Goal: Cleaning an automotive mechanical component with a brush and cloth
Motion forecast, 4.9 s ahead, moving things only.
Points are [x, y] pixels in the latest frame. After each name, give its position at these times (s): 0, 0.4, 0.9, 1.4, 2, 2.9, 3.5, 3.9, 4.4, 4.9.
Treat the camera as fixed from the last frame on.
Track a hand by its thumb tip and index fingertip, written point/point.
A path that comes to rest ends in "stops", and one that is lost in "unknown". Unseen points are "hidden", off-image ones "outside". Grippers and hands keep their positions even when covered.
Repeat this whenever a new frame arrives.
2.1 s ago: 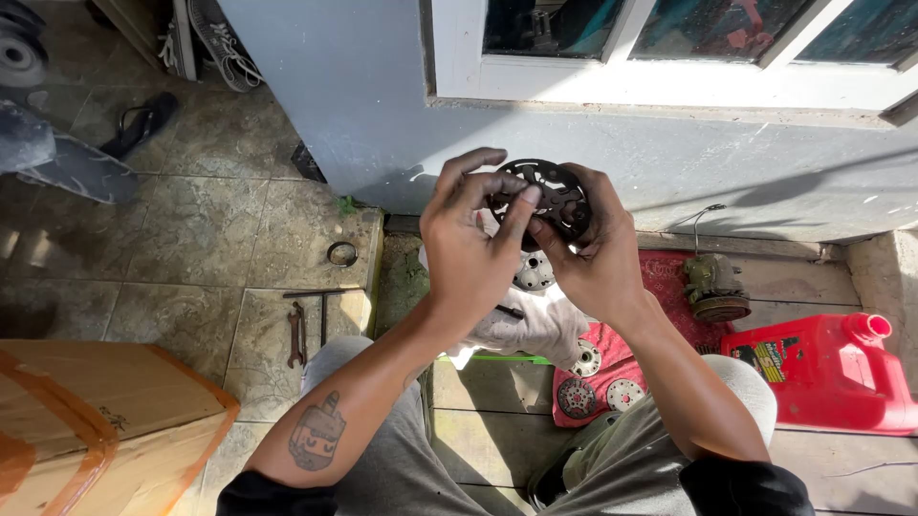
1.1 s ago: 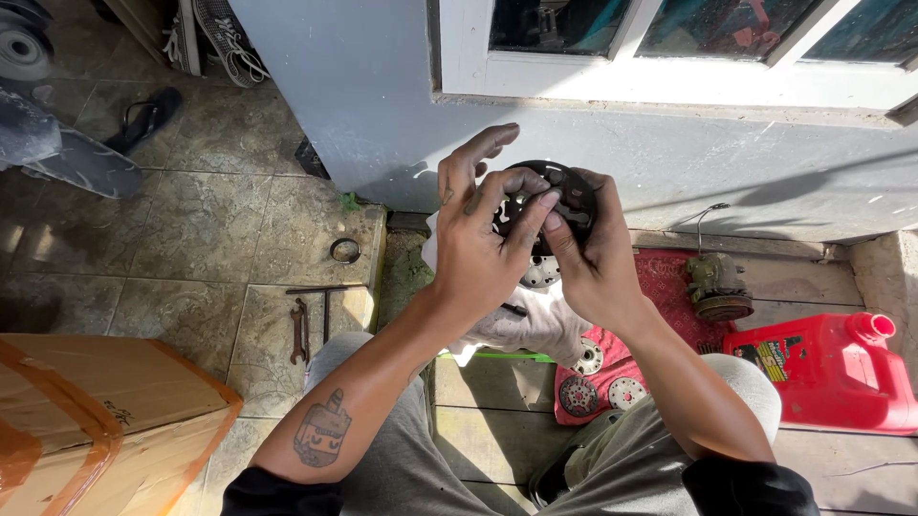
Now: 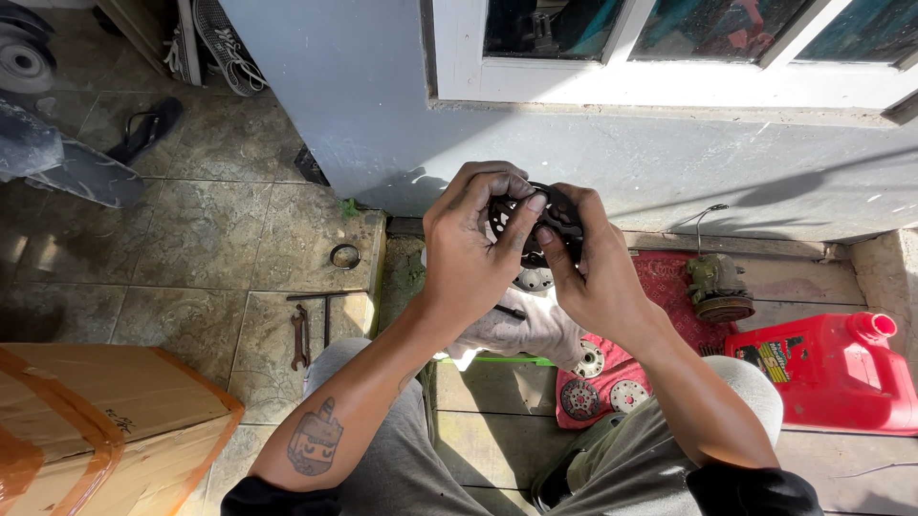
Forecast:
black perforated metal disc: [536, 224] [536, 224] [538, 226] [537, 227] [539, 228] [557, 217] [548, 223] [540, 230] [546, 224] [546, 196]
left hand: [540, 193]/[526, 196] [534, 188]/[520, 191] [534, 188]/[520, 192] [532, 190]/[521, 194] [537, 193]/[526, 199] [521, 190]/[519, 184] [537, 205]/[532, 201] [535, 210]/[528, 208] [528, 204]/[497, 144] [513, 188]/[497, 161]
right hand: [539, 230]/[538, 193] [540, 228]/[541, 193] [542, 232]/[541, 193] [543, 234]/[542, 196] [547, 233]/[546, 196] [557, 222]/[559, 188] [550, 228]/[556, 195] [544, 237]/[546, 200] [544, 234]/[542, 184] [581, 198]/[566, 189]

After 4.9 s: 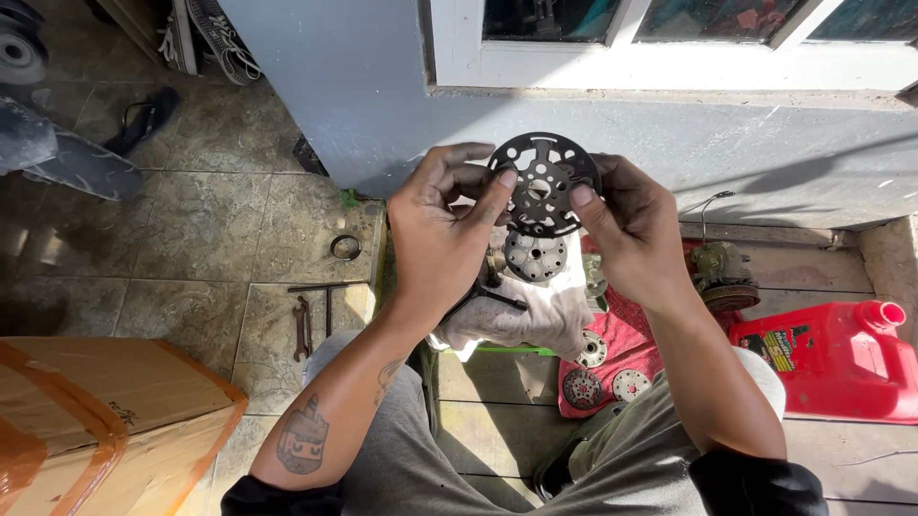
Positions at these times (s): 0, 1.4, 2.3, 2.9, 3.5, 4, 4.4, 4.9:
black perforated metal disc: [544, 185] [533, 193] [532, 194] [533, 198] [532, 202] [527, 208] [534, 204] [542, 196]
left hand: [510, 178]/[492, 150] [530, 186]/[520, 184] [533, 188]/[521, 188] [549, 206]/[538, 202] [539, 194]/[524, 196] [541, 201]/[528, 199] [541, 206]/[530, 200] [552, 204]/[541, 208]
right hand: [579, 187]/[564, 177] [551, 223]/[557, 160] [551, 223]/[559, 157] [549, 236]/[556, 169] [549, 241]/[555, 171] [545, 245]/[536, 184] [550, 240]/[551, 179] [555, 233]/[567, 167]

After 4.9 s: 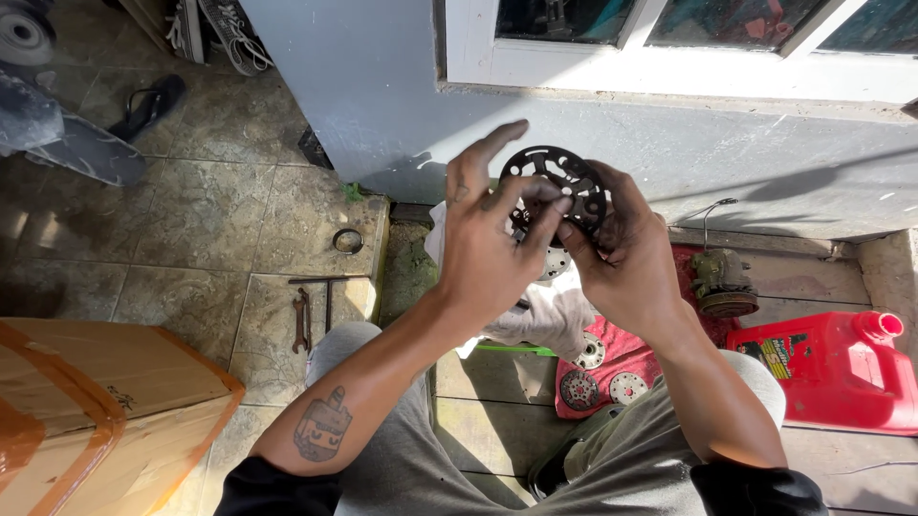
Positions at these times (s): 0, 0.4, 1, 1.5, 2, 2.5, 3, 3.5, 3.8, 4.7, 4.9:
black perforated metal disc: [554, 195] [557, 195] [581, 164] [571, 171] [565, 172] [566, 170] [567, 173] [553, 172] [579, 151] [557, 178] [549, 183]
left hand: [563, 204]/[552, 207] [560, 200]/[545, 201] [547, 183]/[532, 189] [558, 195]/[540, 200] [568, 199]/[547, 207] [574, 214]/[557, 212] [568, 214]/[551, 216] [539, 186]/[520, 186] [531, 183]/[518, 179] [528, 176]/[514, 172] [536, 183]/[522, 188]
right hand: [565, 233]/[581, 167] [567, 235]/[586, 169] [614, 187]/[619, 153] [596, 194]/[612, 160] [596, 199]/[603, 162] [604, 193]/[606, 161] [601, 194]/[606, 161] [552, 234]/[582, 145] [581, 210]/[623, 139] [564, 225]/[582, 160] [555, 227]/[572, 159]

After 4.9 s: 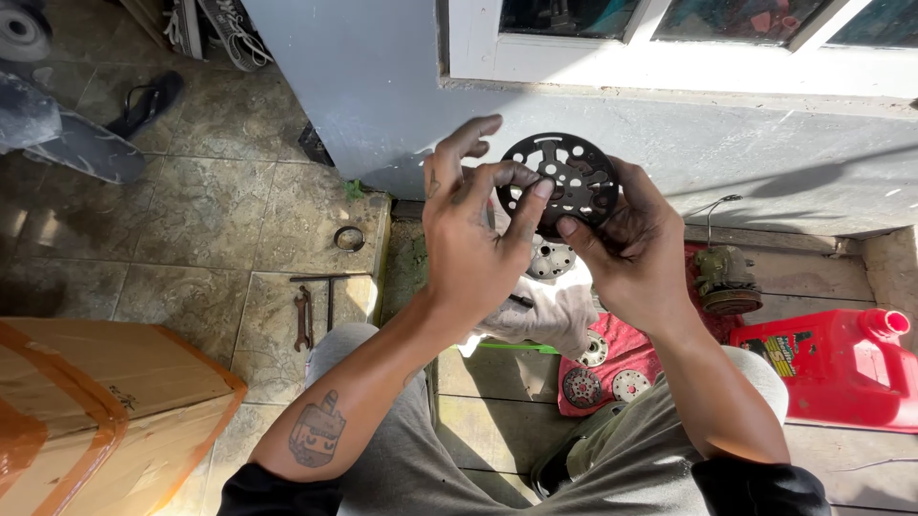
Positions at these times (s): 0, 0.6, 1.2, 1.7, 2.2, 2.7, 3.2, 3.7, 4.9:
black perforated metal disc: [558, 185] [547, 196] [548, 194] [553, 193] [575, 181] [578, 195] [582, 200] [562, 207] [556, 213]
left hand: [545, 185]/[531, 190] [552, 188]/[537, 191] [551, 182]/[534, 181] [525, 172]/[509, 164] [539, 188]/[530, 180] [532, 187]/[523, 176] [549, 205]/[541, 185] [540, 180]/[528, 184] [543, 187]/[533, 192]
right hand: [564, 230]/[582, 161] [557, 237]/[570, 170] [557, 238]/[570, 172] [561, 238]/[576, 172] [582, 224]/[602, 159] [587, 213]/[607, 174] [577, 222]/[606, 171] [555, 218]/[582, 177] [551, 219]/[576, 189]

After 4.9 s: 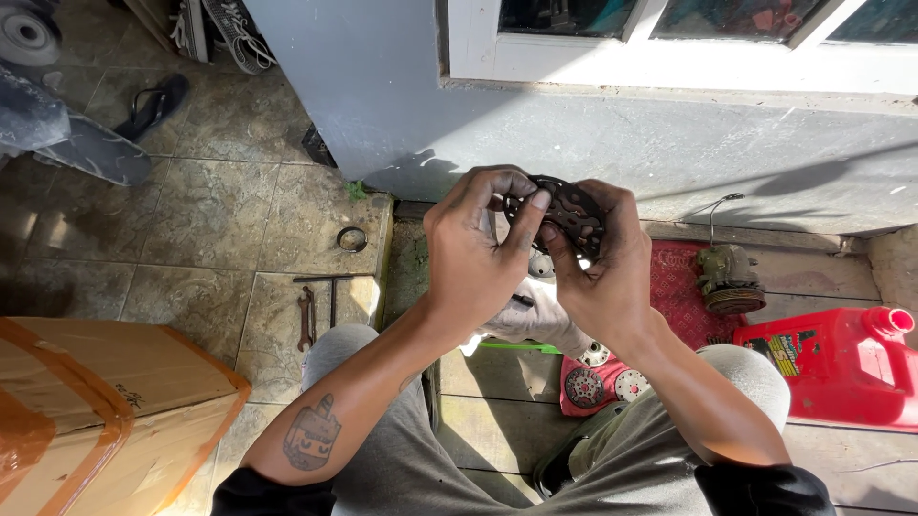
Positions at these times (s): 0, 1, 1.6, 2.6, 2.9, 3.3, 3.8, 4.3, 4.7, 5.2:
left hand: [542, 191]/[532, 196] [516, 182]/[505, 177] [511, 172]/[503, 160] [543, 189]/[537, 190] [543, 193]/[535, 199] [540, 190]/[531, 200] [537, 202]/[534, 211] stops
right hand: [551, 222]/[576, 192] [558, 218]/[592, 176] [557, 214]/[590, 175] [554, 225]/[587, 196] [550, 227]/[580, 197] [550, 230]/[578, 200] [545, 235]/[576, 208] [547, 233]/[581, 204] [542, 239]/[576, 210] [543, 239]/[574, 209]

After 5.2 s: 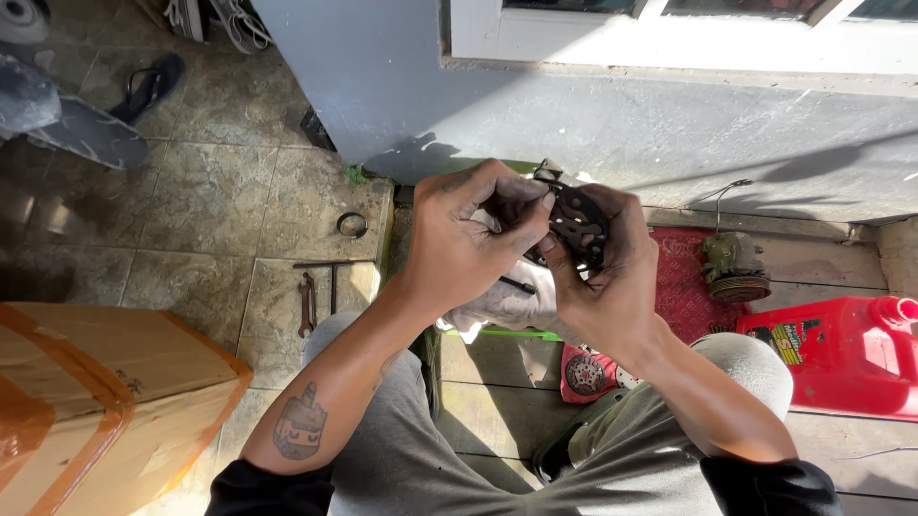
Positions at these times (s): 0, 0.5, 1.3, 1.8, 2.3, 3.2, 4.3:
black perforated metal disc: [559, 224] [567, 214] [569, 219] [572, 220] [574, 211] [570, 218] [574, 219]
left hand: [544, 194]/[541, 202] [531, 185]/[523, 176] [537, 176]/[535, 170] [538, 179]/[530, 174] [533, 172]/[529, 152] [552, 195]/[547, 169] [558, 195]/[550, 177]
right hand: [545, 229]/[577, 198] [551, 221]/[583, 177] [563, 190]/[580, 187] [634, 173]/[594, 190] [560, 200]/[581, 177] [558, 211]/[581, 181] [558, 212]/[582, 178]

